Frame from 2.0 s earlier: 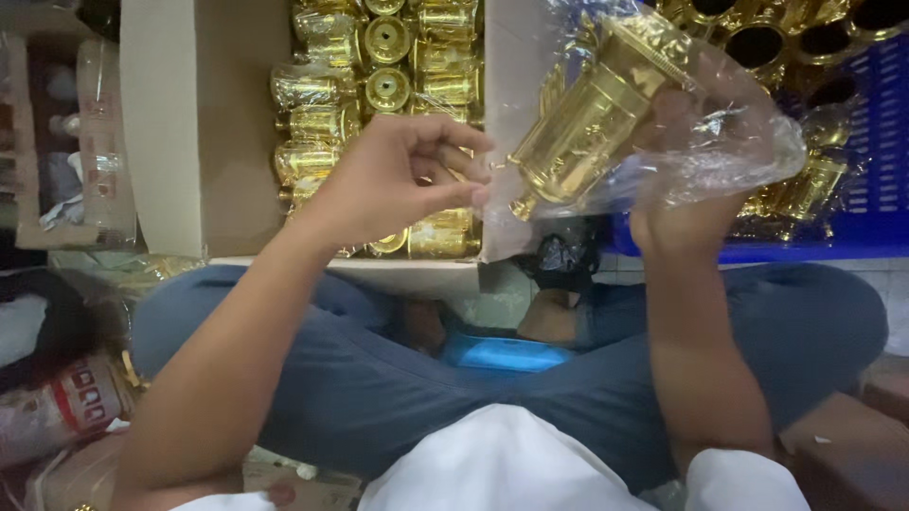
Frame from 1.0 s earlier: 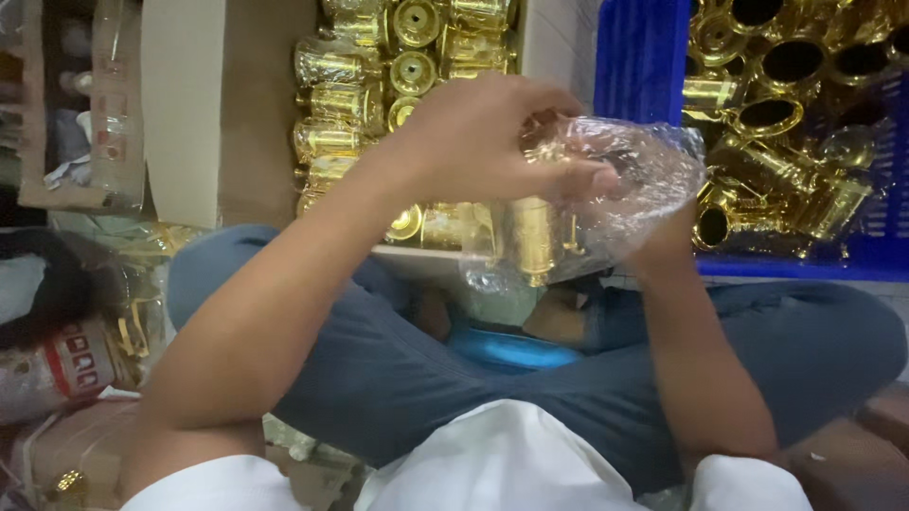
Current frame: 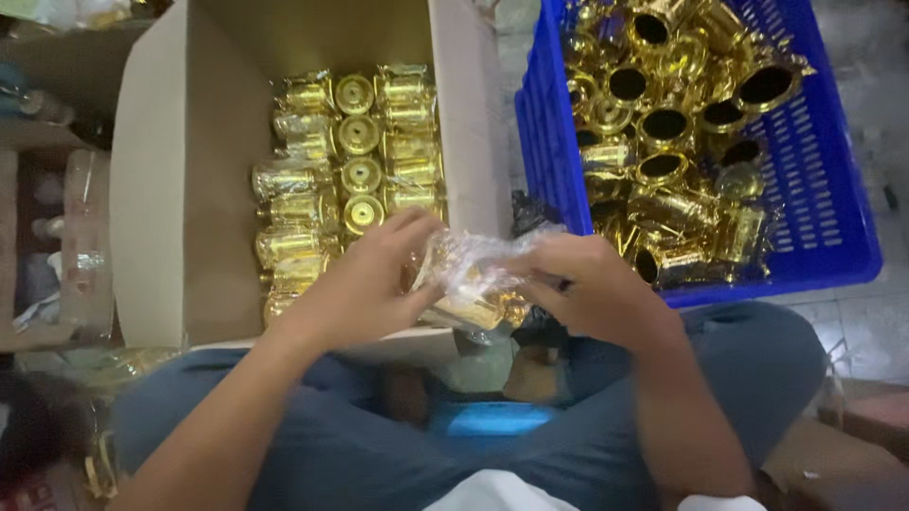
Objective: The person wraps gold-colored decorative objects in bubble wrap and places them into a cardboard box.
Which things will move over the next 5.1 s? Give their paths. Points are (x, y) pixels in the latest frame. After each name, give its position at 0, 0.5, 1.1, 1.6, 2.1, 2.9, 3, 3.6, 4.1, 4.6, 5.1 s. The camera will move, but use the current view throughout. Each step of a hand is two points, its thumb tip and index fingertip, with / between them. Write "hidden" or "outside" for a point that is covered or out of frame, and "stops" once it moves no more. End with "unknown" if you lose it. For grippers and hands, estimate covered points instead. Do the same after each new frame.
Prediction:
gold trophy cup with lid: (466, 288) (475, 284) (521, 284) (531, 264) (526, 253) (600, 210) (580, 216) (511, 333) (470, 377) (441, 322) (483, 307)
clear plastic bag: (480, 273) (486, 268) (531, 267) (542, 254) (542, 246) (569, 207) (562, 210) (527, 307) (479, 338) (451, 297) (487, 294)
left hand: (446, 284)/(451, 228) (433, 287)/(454, 241) (453, 270)/(458, 257) (438, 272)/(427, 249) (459, 310)/(460, 295) (383, 269)/(390, 209) (388, 321)/(383, 225) (489, 335)/(508, 302) (446, 304)/(428, 342) (402, 238)/(442, 242) (416, 247)/(431, 282)
right hand: (516, 283)/(496, 265) (537, 255)/(538, 238) (613, 250)/(624, 234) (651, 241)/(643, 240) (624, 212)/(618, 209) (629, 202)/(625, 198) (633, 206)/(625, 206) (662, 217)/(661, 232) (530, 259)/(516, 249) (555, 284)/(539, 289) (583, 281)/(568, 286)

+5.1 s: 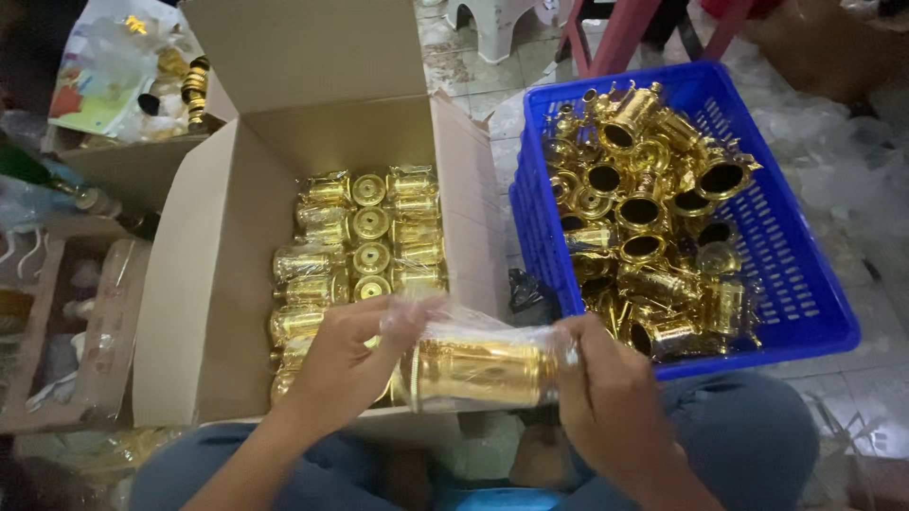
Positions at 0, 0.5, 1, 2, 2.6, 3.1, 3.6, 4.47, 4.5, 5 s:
gold trophy cup with lid: (476, 370) (504, 370) (495, 354) (471, 280) (438, 375) (463, 346) (492, 306) (477, 317) (479, 317) (467, 329)
clear plastic bag: (479, 358) (510, 365) (498, 350) (472, 288) (444, 363) (466, 342) (487, 306) (484, 310) (484, 310) (470, 316)
left hand: (416, 315)/(429, 348) (423, 351)/(515, 453) (430, 338)/(461, 306) (480, 347)/(489, 328) (453, 358)/(439, 389) (461, 369)/(460, 389) (465, 330)/(469, 342) (474, 316)/(481, 322) (475, 320)/(479, 331) (475, 328)/(480, 344)
right hand: (564, 345)/(553, 352) (584, 333)/(572, 349) (543, 312)/(535, 320) (471, 334)/(487, 337) (456, 347)/(473, 379) (468, 356)/(460, 339) (476, 334)/(485, 315) (492, 316)/(494, 301) (492, 315)/(496, 301) (475, 336)/(478, 319)

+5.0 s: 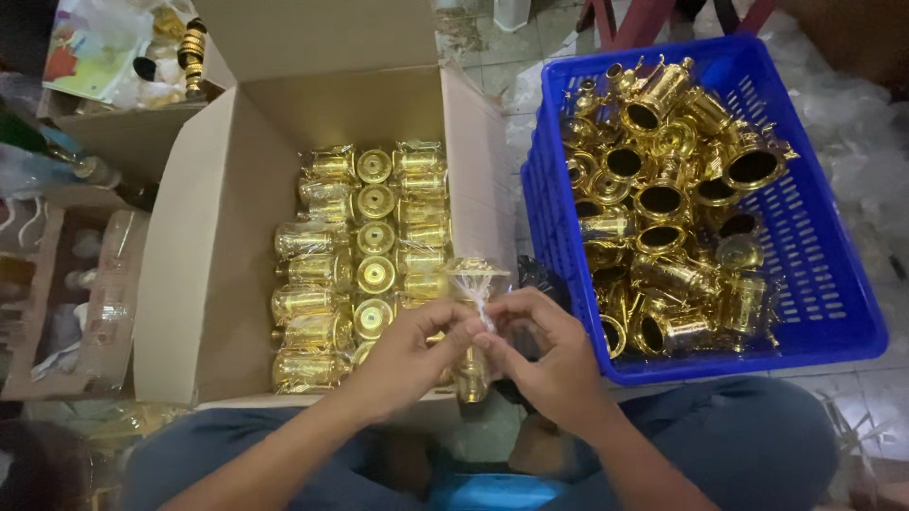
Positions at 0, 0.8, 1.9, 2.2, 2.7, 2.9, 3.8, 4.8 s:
gold trophy cup with lid: (473, 326) (460, 328) (494, 371) (481, 374) (502, 353) (499, 353) (313, 208) (353, 195)
clear plastic bag: (476, 312) (474, 323) (493, 358) (480, 362) (498, 341) (497, 342) (313, 208) (355, 197)
left hand: (481, 325)/(485, 342) (482, 330)/(482, 331) (477, 333)/(457, 342) (469, 334)/(458, 329) (485, 384)/(494, 315) (486, 395)/(508, 331) (345, 204)/(346, 197) (382, 310)/(402, 279)
right hand: (481, 334)/(485, 316) (521, 322)/(530, 338) (512, 324)/(509, 319) (499, 326)/(501, 327) (513, 302)/(530, 306) (520, 298)/(538, 301) (352, 193)/(347, 195) (364, 191)/(367, 179)

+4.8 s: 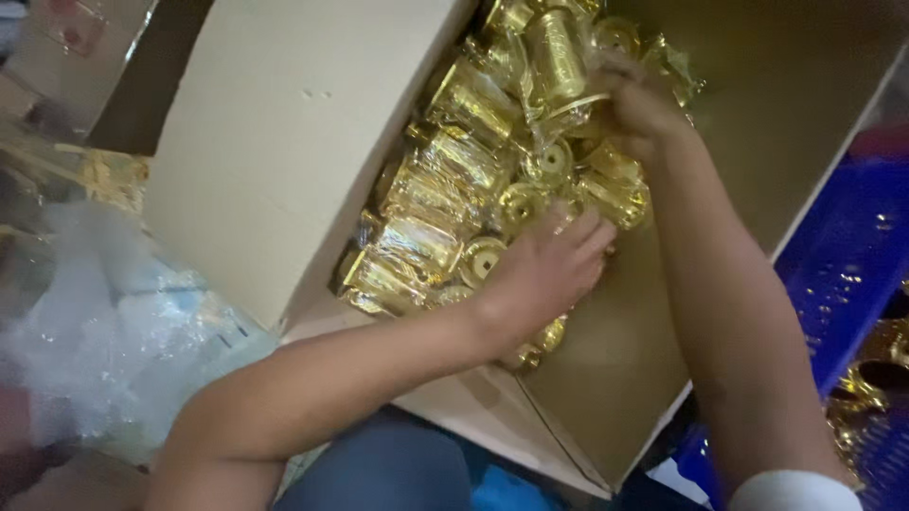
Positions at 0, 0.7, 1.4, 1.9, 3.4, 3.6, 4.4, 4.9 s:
gold trophy cup with lid: (561, 68) (616, 152) (611, 159) (610, 174) (615, 215) (602, 221) (480, 61) (480, 61)
clear plastic bag: (561, 74) (616, 152) (611, 159) (610, 174) (615, 215) (602, 221) (480, 61) (480, 61)
left hand: (536, 276)/(581, 251) (568, 361)/(627, 282) (570, 370)/(639, 296) (583, 354)/(621, 313) (586, 406)/(637, 349) (566, 403)/(614, 344) (460, 160)/(503, 119) outside
right hand: (590, 80)/(591, 56) (643, 215)/(667, 159) (670, 220)/(683, 184) (655, 244)/(713, 199) (684, 293)/(724, 258) (706, 323)/(737, 285) outside/(855, 495) (784, 457)/(768, 422)

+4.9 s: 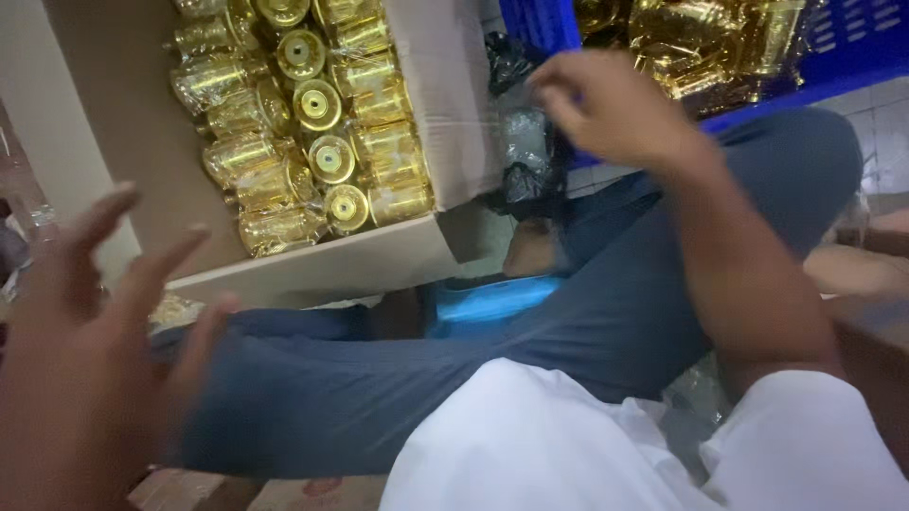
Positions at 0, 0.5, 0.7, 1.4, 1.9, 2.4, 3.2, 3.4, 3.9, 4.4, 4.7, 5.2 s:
clear plastic bag: (523, 139) (523, 139) (500, 133) (410, 122) (299, 127) (271, 103) (345, 17) (392, 3) (396, 71) (412, 40) outside (436, 4)
left hand: (221, 294)/(199, 226) (469, 191)/(470, 160) (460, 198)/(461, 173) (478, 185)/(474, 133) (490, 193)/(466, 110) (422, 120)/(434, 117) (400, 110)/(336, 99) (406, 122)/(313, 80) (303, 95)/(333, 106) (290, 91)/(309, 82) (405, 139)/(404, 95) (338, 101)/(360, 124)
right hand: (545, 99)/(526, 83) (522, 179)/(524, 173) (536, 177)/(545, 174) (528, 112)/(520, 99) (493, 96)/(512, 122) (520, 39)/(522, 89) (498, 79)/(477, 56) (494, 75)/(471, 55) (458, 127)/(448, 97) (503, 41)/(496, 29) (431, 154)/(420, 95) (478, 103)/(464, 73)

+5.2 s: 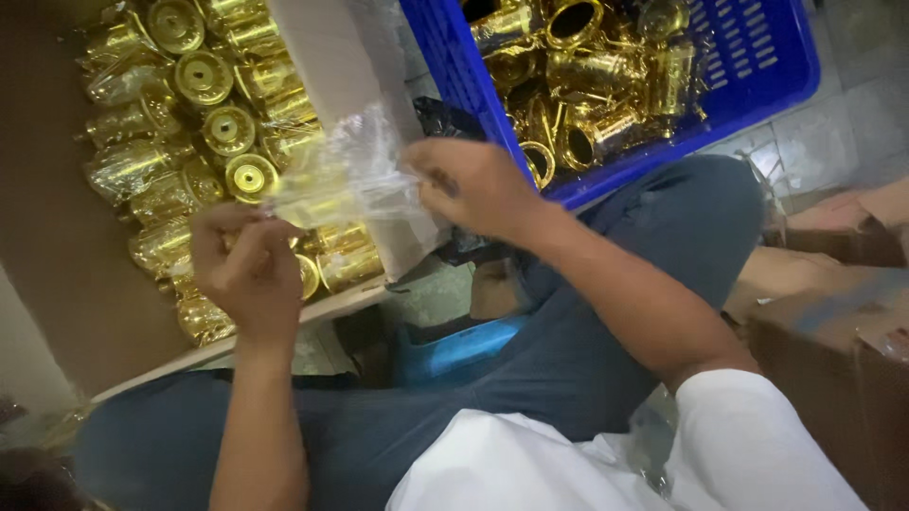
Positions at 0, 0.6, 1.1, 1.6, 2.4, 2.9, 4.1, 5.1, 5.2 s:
clear plastic bag: (345, 173) (260, 120) (286, 107) (302, 110) (281, 128) (297, 124) (265, 125) (250, 133) (256, 125)
gold trophy cup: (673, 78) (672, 91) (495, 69) (373, 211) (369, 214) (376, 208) (376, 227) (365, 222) (368, 213)
left hand: (273, 205)/(299, 224) (288, 211)/(257, 170) (312, 230)/(285, 173) (392, 243)/(332, 192) (399, 246)/(331, 179) (405, 237)/(336, 178) (417, 254)/(317, 181) (403, 245)/(300, 182) (371, 239)/(308, 178)
right hand: (416, 188)/(398, 163) (660, 65)/(687, 48) (551, 85)/(548, 72) outside (627, 6)/(646, 24) outside/(644, 29) (393, 206)/(387, 165) (386, 248)/(377, 161) (392, 228)/(389, 147)

